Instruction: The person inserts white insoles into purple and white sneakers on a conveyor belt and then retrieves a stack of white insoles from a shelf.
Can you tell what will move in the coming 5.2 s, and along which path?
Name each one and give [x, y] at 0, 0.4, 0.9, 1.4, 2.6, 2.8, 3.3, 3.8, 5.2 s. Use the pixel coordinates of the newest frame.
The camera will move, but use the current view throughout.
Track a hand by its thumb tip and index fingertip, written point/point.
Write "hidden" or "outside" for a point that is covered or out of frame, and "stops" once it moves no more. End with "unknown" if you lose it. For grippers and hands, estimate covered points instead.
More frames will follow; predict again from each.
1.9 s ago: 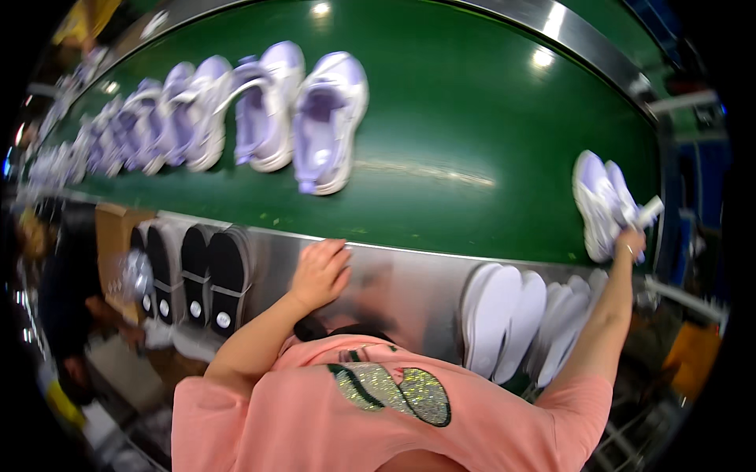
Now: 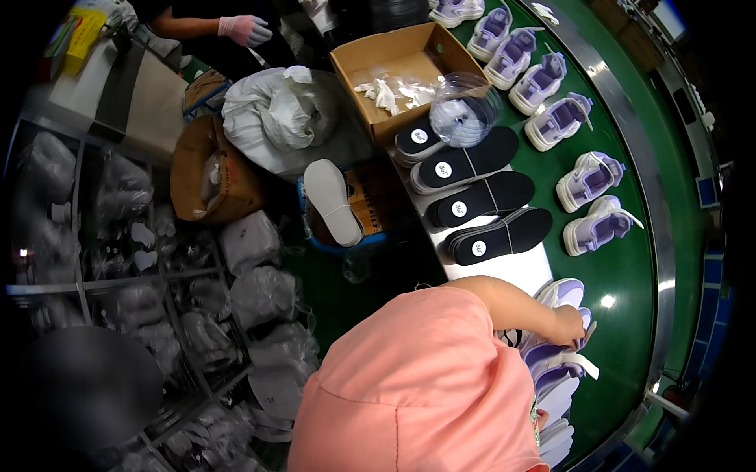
purple and white sneaker: [553, 324] [536, 319] [542, 319] [542, 325] [542, 324] [534, 326] [540, 310] stops
white insole: [558, 399] [574, 372] [545, 364] [544, 362] [546, 362] [544, 367] [548, 349] hidden [564, 339]
blue metal-framed stool: [348, 210] [348, 210] [348, 210] [341, 211] [389, 230] [389, 230] [389, 230] [389, 230] hidden
left hand: [570, 348]/[573, 338] [571, 333]/[572, 324] [532, 322]/[542, 300] [302, 238]/[317, 241] [548, 341]/[562, 315] [566, 331]/[566, 319] [555, 319]/[565, 308] [546, 323]/[561, 316] [565, 299]/[571, 291]
right hand: [532, 409]/[537, 414] [552, 419]/[559, 414] [538, 393]/[543, 397] [547, 385]/[552, 384] [522, 393]/[542, 378] [524, 390]/[534, 385] [523, 361]/[536, 355] [518, 345]/[518, 342] [538, 387]/[543, 385]

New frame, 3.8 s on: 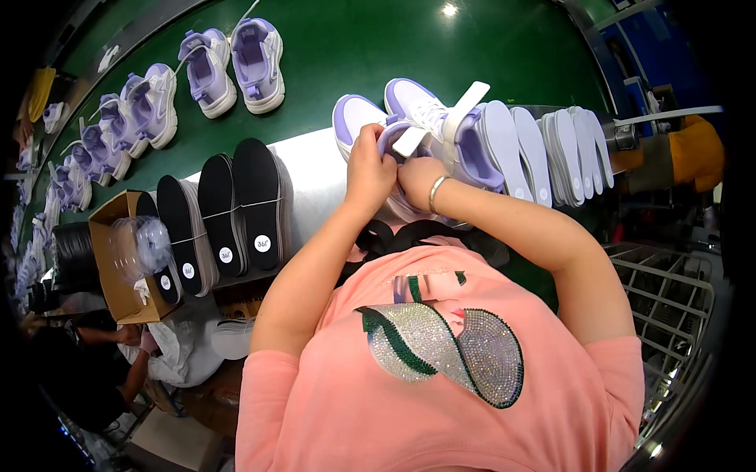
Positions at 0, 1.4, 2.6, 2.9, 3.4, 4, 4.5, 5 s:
purple and white sneaker: [376, 150] [367, 152] [385, 130] stops
purple and white sneaker: [439, 130] [445, 133] [449, 159] [441, 150] [444, 151] [445, 151] [452, 157] [452, 153]
white insole: [532, 153] [532, 153] [529, 202] [465, 162] [463, 156] hidden hidden [475, 171]
left hand: [383, 156]/[381, 133] [360, 123]/[356, 111] [457, 127]/[440, 131] [451, 130]/[438, 123] [455, 133]/[442, 127] [457, 129]/[442, 125] [460, 129]/[459, 136] [472, 120]/[458, 113]
right hand: [407, 191]/[406, 187] [473, 177]/[474, 167] [530, 193]/[529, 205] [474, 187]/[478, 175] [469, 180]/[470, 177] [476, 185]/[470, 180] [472, 162]/[463, 165] [497, 154]/[492, 166]

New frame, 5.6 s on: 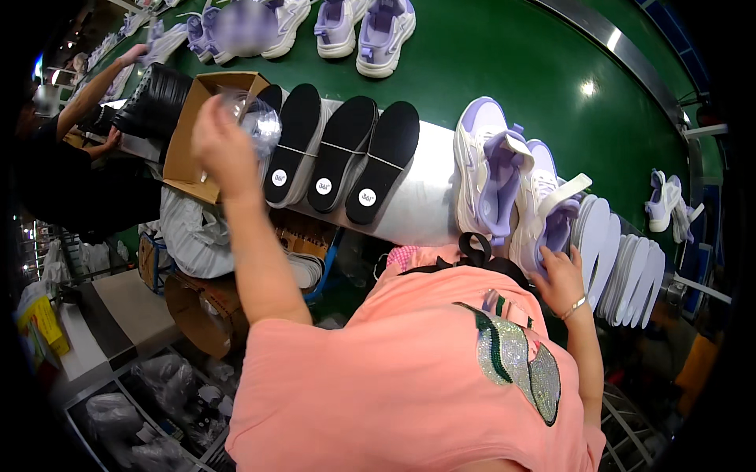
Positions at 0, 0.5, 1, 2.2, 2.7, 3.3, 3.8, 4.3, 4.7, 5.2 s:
purple and white sneaker: [488, 171] [483, 158] [461, 94] [421, 28] stops
purple and white sneaker: [543, 212] [545, 193] [493, 148] [466, 55] stops
left hand: [238, 113]/[228, 103] [507, 221]/[503, 174] [496, 139]/[502, 94] unknown
right hand: [536, 274]/[544, 256] [515, 247]/[522, 242] [506, 239]/[516, 212] outside unknown

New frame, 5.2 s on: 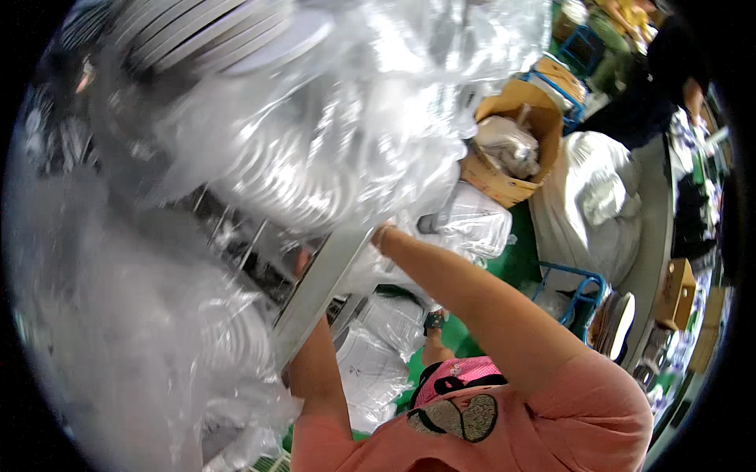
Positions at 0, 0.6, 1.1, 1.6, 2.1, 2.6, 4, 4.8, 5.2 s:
stack of white insoles: hidden hidden [406, 291] [612, 373] outside outside outside stops
stack of white insoles: hidden hidden [349, 330] [589, 351] [606, 442] outside [592, 441] outside outside
left hand: [298, 252]/[298, 245] [304, 243]/[311, 236] [344, 359]/[343, 342] [543, 383]/[554, 355] [599, 442]/[599, 432] outside [589, 453]/[587, 442] outside outside
right hand: [343, 215]/[349, 206] [335, 227]/[337, 223] [467, 336]/[436, 314] [598, 435]/[600, 407] outside outside outside outside outside

